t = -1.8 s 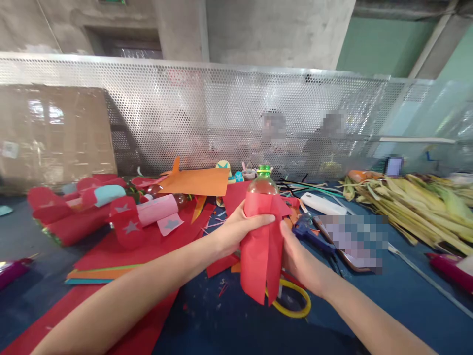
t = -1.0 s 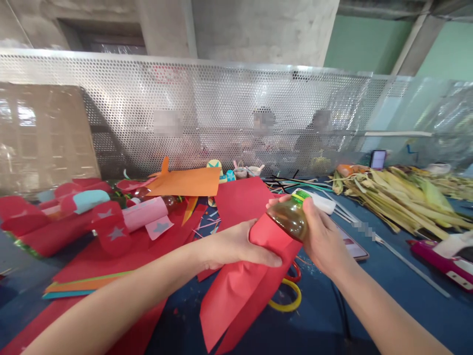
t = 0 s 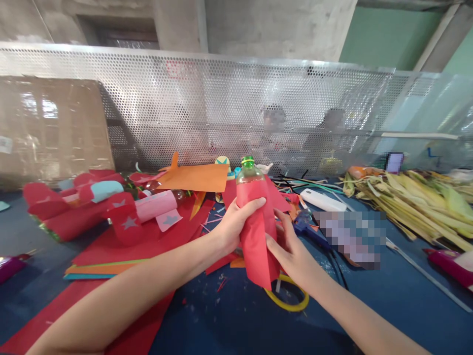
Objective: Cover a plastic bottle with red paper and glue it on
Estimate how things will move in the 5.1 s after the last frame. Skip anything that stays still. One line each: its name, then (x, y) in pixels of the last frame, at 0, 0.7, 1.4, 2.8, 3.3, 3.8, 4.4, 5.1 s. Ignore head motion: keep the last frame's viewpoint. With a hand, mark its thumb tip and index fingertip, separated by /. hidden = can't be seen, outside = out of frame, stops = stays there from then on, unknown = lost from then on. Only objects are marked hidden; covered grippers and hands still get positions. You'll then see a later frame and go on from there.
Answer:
plastic bottle wrapped in red paper: (256, 227) (256, 229) (255, 227) (247, 213) (246, 213) (247, 210) (252, 205) (258, 209)
left hand: (267, 199)/(263, 201) (267, 197)/(262, 201) (263, 194)/(261, 202) (239, 182)/(241, 189) (241, 181)/(239, 186) (238, 176)/(242, 187) (238, 171)/(249, 179) (239, 185)/(225, 153)
right hand: (263, 231)/(267, 209) (262, 239)/(263, 202) (264, 243)/(259, 204) (260, 241)/(262, 240) (265, 235)/(270, 248) (259, 233)/(262, 211) (263, 228)/(264, 208) (272, 221)/(269, 207)

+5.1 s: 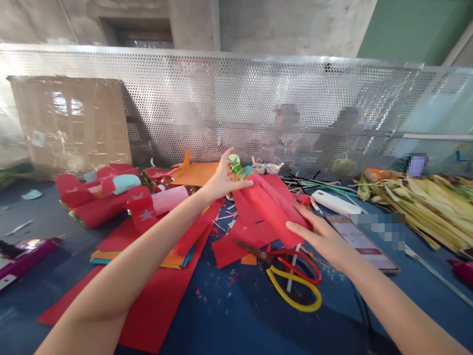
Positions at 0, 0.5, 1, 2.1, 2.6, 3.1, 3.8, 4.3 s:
plastic bottle wrapped in red paper: (271, 207) (274, 240) (263, 224) (223, 202) (210, 192) (209, 194) (216, 201) (216, 198)
scissors with yellow and red handles: (278, 268) (278, 268) (278, 268) (278, 266) (305, 223) (288, 250) (285, 248) (283, 246)
left hand: (253, 182)/(239, 151) (270, 258)/(281, 225) (270, 228)/(275, 216) (219, 198)/(230, 203) (206, 187)/(219, 192) (209, 192)/(217, 195) (220, 206)/(224, 197) (216, 197)/(226, 197)
right hand: (286, 220)/(282, 206) (286, 251)/(273, 224) (292, 232)/(289, 206) (292, 277)/(297, 275) (293, 226)/(297, 241) (284, 248)/(275, 267) (278, 242)/(277, 269) (265, 250)/(282, 263)

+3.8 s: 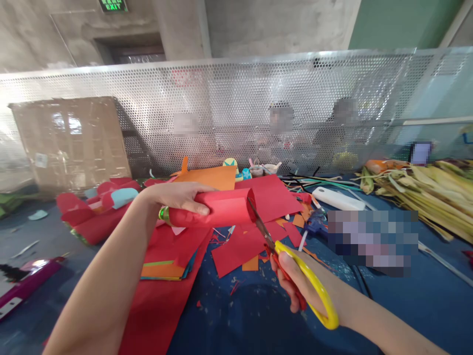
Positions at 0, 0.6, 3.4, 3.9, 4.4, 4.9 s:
plastic bottle wrapped in red paper: (211, 209) (210, 206) hidden (271, 225) (280, 224) (292, 217)
scissors with yellow and red handles: (282, 254) (281, 252) (309, 220) (337, 221) (346, 216) (362, 213)
right hand: (274, 249)/(277, 276) (262, 257)/(282, 269) (290, 230)/(293, 225) (289, 230)/(281, 201) (297, 214)/(295, 203) (305, 208)/(306, 202)

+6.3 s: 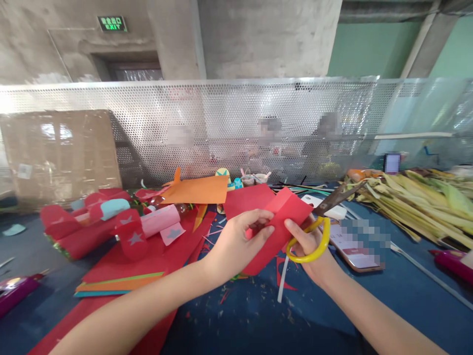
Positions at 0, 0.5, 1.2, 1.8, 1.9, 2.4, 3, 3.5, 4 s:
plastic bottle wrapped in red paper: (272, 232) (272, 231) (272, 215) (224, 198) (215, 207) (219, 218) (224, 227) (212, 232) (214, 240)
scissors with yellow and red handles: (319, 217) (318, 217) (323, 228) (286, 247) (282, 253) (280, 255) (281, 256) (282, 260) (277, 266)
left hand: (270, 227)/(273, 223) (265, 221)/(263, 220) (269, 237)/(262, 208) (228, 216)/(218, 189) (219, 221)/(215, 191) (219, 241)/(224, 207) (222, 256)/(226, 221) (204, 264)/(226, 219) (193, 270)/(225, 231)
right hand: (282, 219)/(287, 213) (283, 218)/(286, 213) (276, 229)/(291, 223) (271, 260)/(270, 245) (268, 262)/(272, 263) (272, 257)/(271, 273) (268, 262)/(268, 269) (269, 273)/(289, 277) (270, 286)/(275, 287)

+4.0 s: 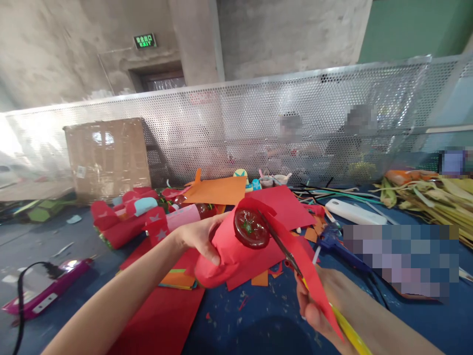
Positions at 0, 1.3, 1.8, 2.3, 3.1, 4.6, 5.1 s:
plastic bottle wrapped in red paper: (234, 244) (228, 248) (231, 251) (233, 253) (254, 272) (230, 216) (234, 223)
scissors with yellow and red handles: (303, 279) (312, 287) (309, 282) (316, 270) (327, 251) (313, 250) (302, 267)
left hand: (214, 274)/(245, 235) (207, 261)/(239, 247) unknown
right hand: (296, 302)/(299, 301) (300, 303)/(292, 289) (284, 300)/(298, 284) unknown

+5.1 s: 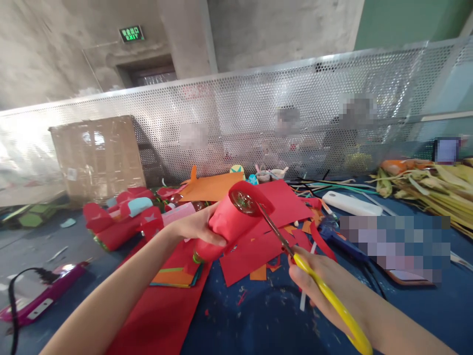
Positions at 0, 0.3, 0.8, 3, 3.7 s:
plastic bottle wrapped in red paper: (230, 220) (236, 235) (236, 237) hidden (245, 343)
scissors with yellow and red handles: (299, 260) (298, 261) (297, 261) (303, 285) (341, 316)
left hand: (226, 248)/(242, 208) (228, 269)/(250, 225) (227, 275)/(254, 222) unknown
right hand: (283, 265)/(294, 285) (286, 266)/(288, 280) (284, 264)/(287, 281) (294, 333)/(284, 267) outside/(325, 287)

